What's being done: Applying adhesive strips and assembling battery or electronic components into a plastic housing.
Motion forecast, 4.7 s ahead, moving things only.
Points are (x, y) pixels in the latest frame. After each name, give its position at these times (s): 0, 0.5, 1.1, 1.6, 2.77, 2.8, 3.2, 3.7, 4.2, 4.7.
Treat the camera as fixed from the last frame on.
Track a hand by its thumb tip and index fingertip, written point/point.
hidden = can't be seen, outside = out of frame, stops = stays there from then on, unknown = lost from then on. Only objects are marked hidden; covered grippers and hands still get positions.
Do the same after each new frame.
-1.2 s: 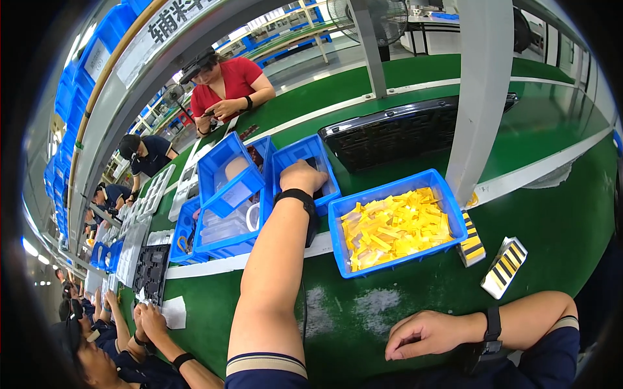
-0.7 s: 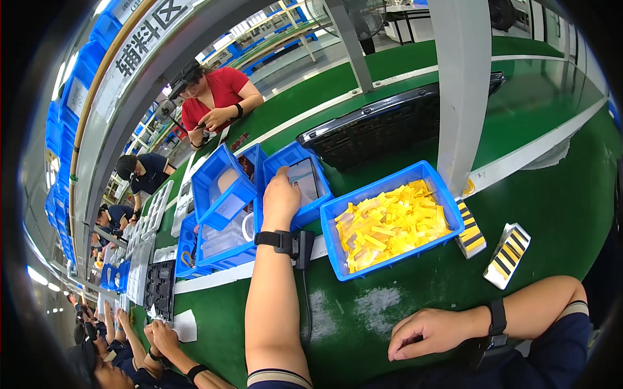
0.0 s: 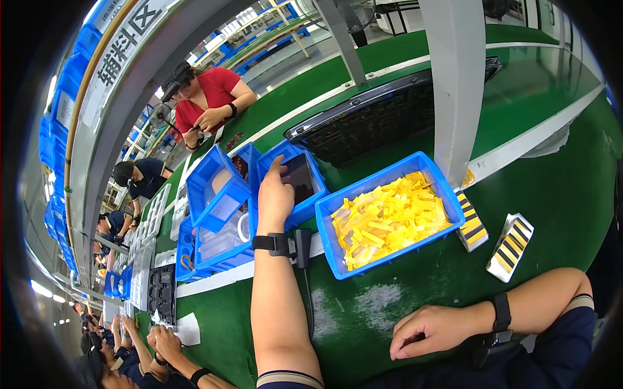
left hand: (282, 184)/(281, 157) (284, 187)/(285, 162) (283, 188)/(283, 161) (280, 189)/(282, 157) (284, 188)/(283, 162) (283, 187)/(282, 162) (286, 187)/(291, 160) (292, 189)/(299, 162) (293, 190)/(300, 162) (288, 186)/(293, 161)

